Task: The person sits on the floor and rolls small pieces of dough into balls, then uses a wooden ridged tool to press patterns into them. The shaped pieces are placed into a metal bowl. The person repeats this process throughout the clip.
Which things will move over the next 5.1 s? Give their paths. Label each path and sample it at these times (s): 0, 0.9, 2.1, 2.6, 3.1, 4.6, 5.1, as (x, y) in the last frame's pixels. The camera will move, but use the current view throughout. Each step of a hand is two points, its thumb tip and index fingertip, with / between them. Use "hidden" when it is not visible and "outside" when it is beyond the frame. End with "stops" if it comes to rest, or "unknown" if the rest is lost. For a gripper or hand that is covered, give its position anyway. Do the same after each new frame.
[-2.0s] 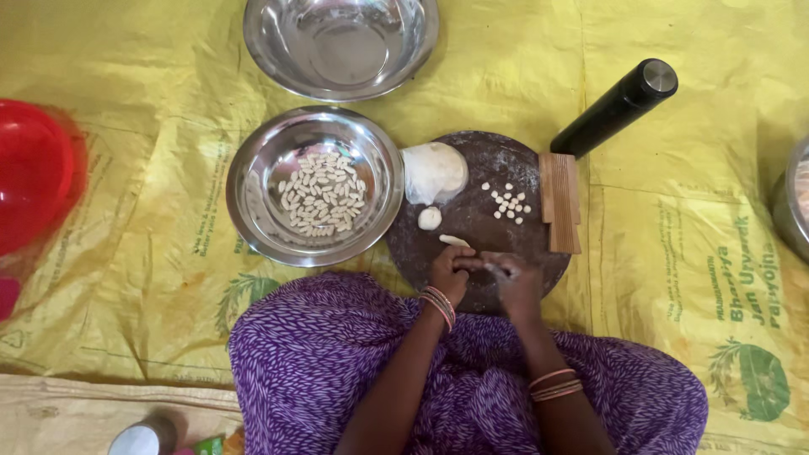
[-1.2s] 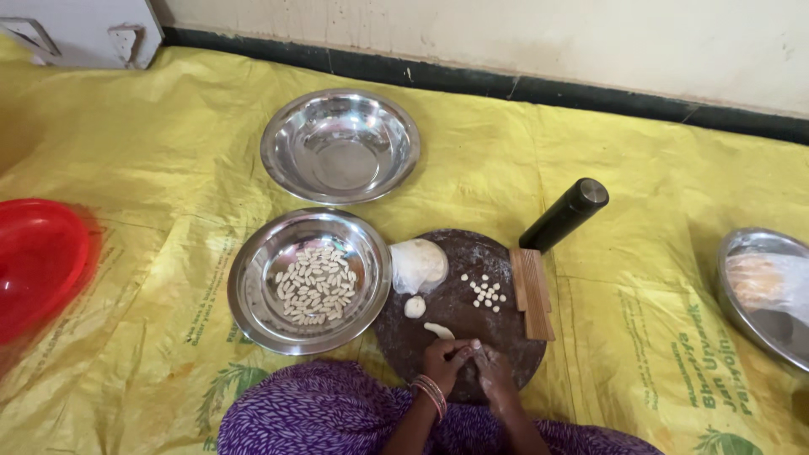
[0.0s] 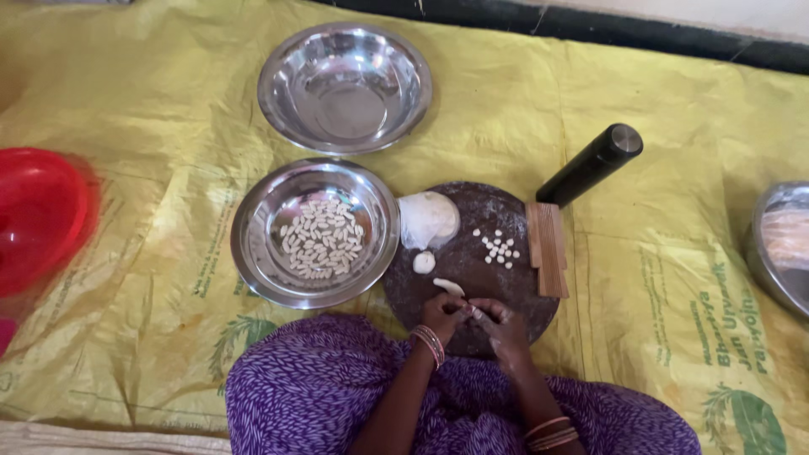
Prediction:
left hand: (470, 310)/(464, 305) (461, 304)/(461, 298) (475, 303)/(481, 293) (474, 308)/(481, 299) (476, 307)/(478, 301) (404, 278)/(462, 280) (390, 273)/(455, 264)
right hand: (474, 312)/(470, 305) (466, 313)/(468, 300) (488, 301)/(474, 310) (484, 308)/(480, 310) (485, 307)/(485, 313) (466, 337)/(440, 298) (465, 336)/(433, 307)

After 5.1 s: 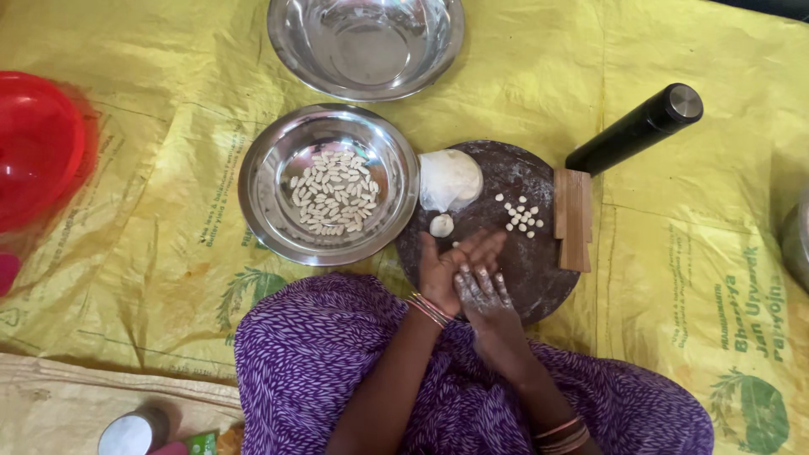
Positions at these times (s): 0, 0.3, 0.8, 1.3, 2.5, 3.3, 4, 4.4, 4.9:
short dough strip: (455, 244) (455, 244) (455, 244) (455, 244) (455, 244) (480, 258) (472, 261) stops
small dough ball: hidden hidden hidden hidden hidden hidden (532, 262) (547, 260) (494, 250)
left hand: (419, 232)/(490, 229) (419, 227)/(490, 222) (413, 232)/(477, 228) (383, 249)/(411, 236) (437, 240)/(447, 242) (484, 266)/(492, 261) (475, 270)/(469, 253) (477, 269)/(472, 249) (496, 259)/(493, 241)
right hand: (493, 303)/(463, 271) (492, 294)/(462, 265) (461, 296)/(451, 286) (487, 231)/(499, 226) (479, 262)/(482, 252) (493, 271)/(488, 265) (536, 260)/(536, 248) (547, 264)/(557, 244) (501, 281)/(523, 231)

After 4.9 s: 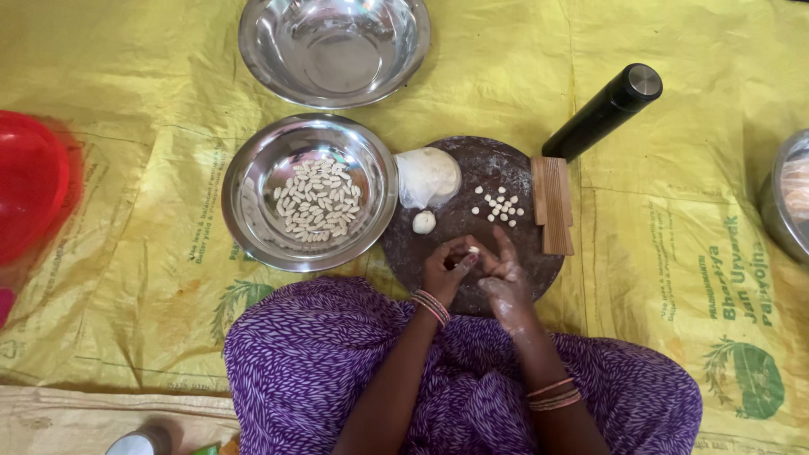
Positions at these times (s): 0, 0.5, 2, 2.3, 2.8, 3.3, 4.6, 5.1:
small dough ball: (473, 250) (461, 253) hidden hidden (506, 270) hidden hidden hidden
left hand: (475, 259)/(471, 241) (456, 255)/(458, 249) (467, 275)/(462, 248) (476, 264)/(467, 249) (434, 245)/(450, 250) (427, 242)/(469, 235) (380, 255)/(427, 226) (399, 259)/(446, 240)
right hand: (481, 279)/(499, 229) (499, 263)/(498, 232) (485, 272)/(481, 263) (478, 282)/(476, 266) (508, 274)/(505, 271) (431, 292)/(448, 254) (420, 280)/(426, 243) (437, 285)/(433, 261)

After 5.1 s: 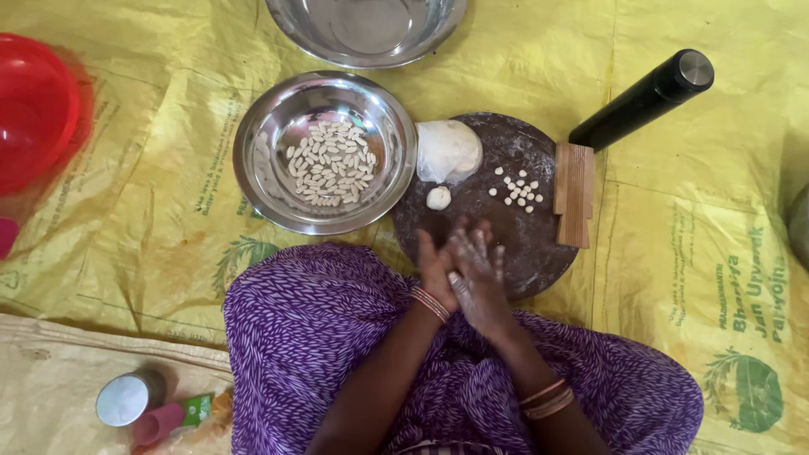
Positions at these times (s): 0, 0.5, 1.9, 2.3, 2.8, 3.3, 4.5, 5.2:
small dough ball: hidden (497, 265) (490, 262) (490, 280) (484, 287) hidden hidden hidden
left hand: (414, 235)/(465, 221) (408, 223)/(431, 213) (442, 210)/(509, 221) (468, 234)/(493, 253) (490, 278)/(518, 238) (473, 281)/(499, 271) (443, 253)/(474, 238) (461, 246)/(514, 235)
right hand: (452, 267)/(450, 242) (512, 257)/(495, 247) (496, 223)/(494, 206) (490, 241)/(495, 223) (538, 227)/(547, 212) (438, 347)/(422, 280) (475, 305)/(499, 244) (465, 285)/(478, 234)

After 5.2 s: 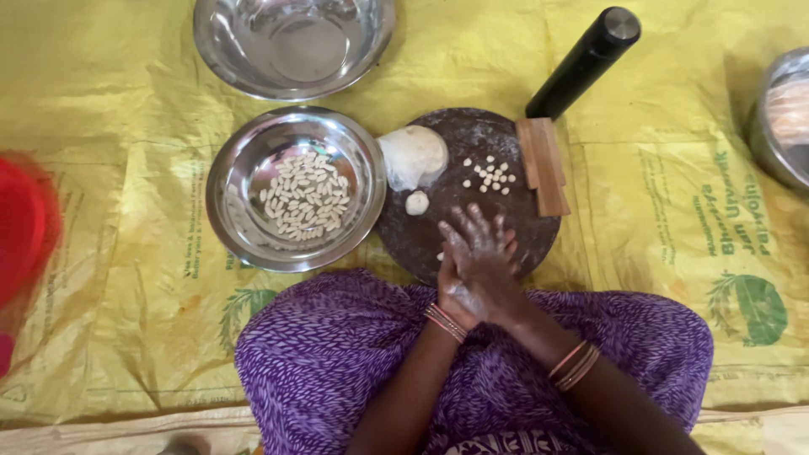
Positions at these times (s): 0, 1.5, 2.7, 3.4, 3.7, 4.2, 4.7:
short dough strip: (441, 257) (441, 257) (441, 257) (445, 254) (459, 240) (446, 233) (441, 234)
left hand: (440, 239)/(488, 217) (400, 235)/(432, 222) (373, 234)/(395, 216) (398, 235)/(410, 229) (472, 247)/(473, 241) (455, 238)/(453, 238) (434, 230)/(460, 232)
right hand: (453, 276)/(454, 224) (467, 167)/(466, 161) (496, 197)/(493, 189) (458, 259)/(452, 246) (474, 247)/(470, 243) (488, 240)/(483, 241) (479, 249)/(480, 239)

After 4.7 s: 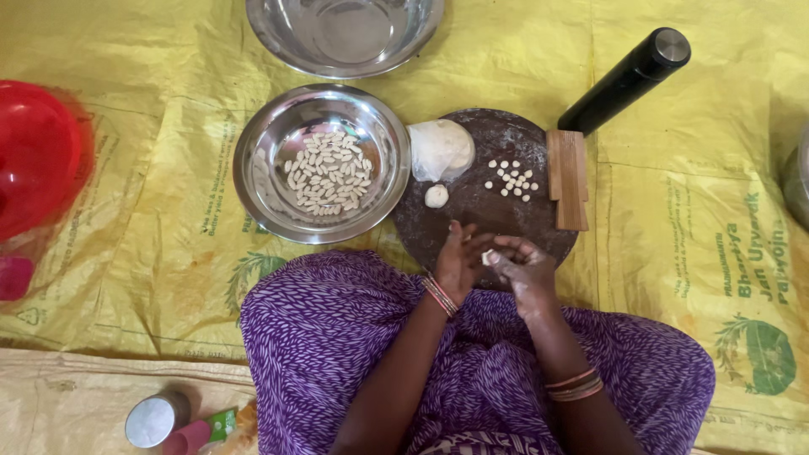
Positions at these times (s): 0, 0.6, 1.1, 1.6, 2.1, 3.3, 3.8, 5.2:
small dough ball: (487, 257) (467, 274) hidden hidden hidden hidden (505, 257) (514, 258)
left hand: (452, 227)/(477, 234) (429, 222)/(487, 213) (432, 235)/(467, 226) (415, 240)/(476, 221) (419, 237)/(468, 221) (384, 242)/(410, 215) (489, 242)/(495, 222) (442, 213)/(442, 214)
right hand: (494, 252)/(497, 242) (486, 236)/(479, 222) (490, 244)/(448, 209) (436, 255)/(438, 209) (416, 246)/(417, 190) (457, 263)/(450, 249) (514, 260)/(504, 237) (520, 257)/(526, 247)

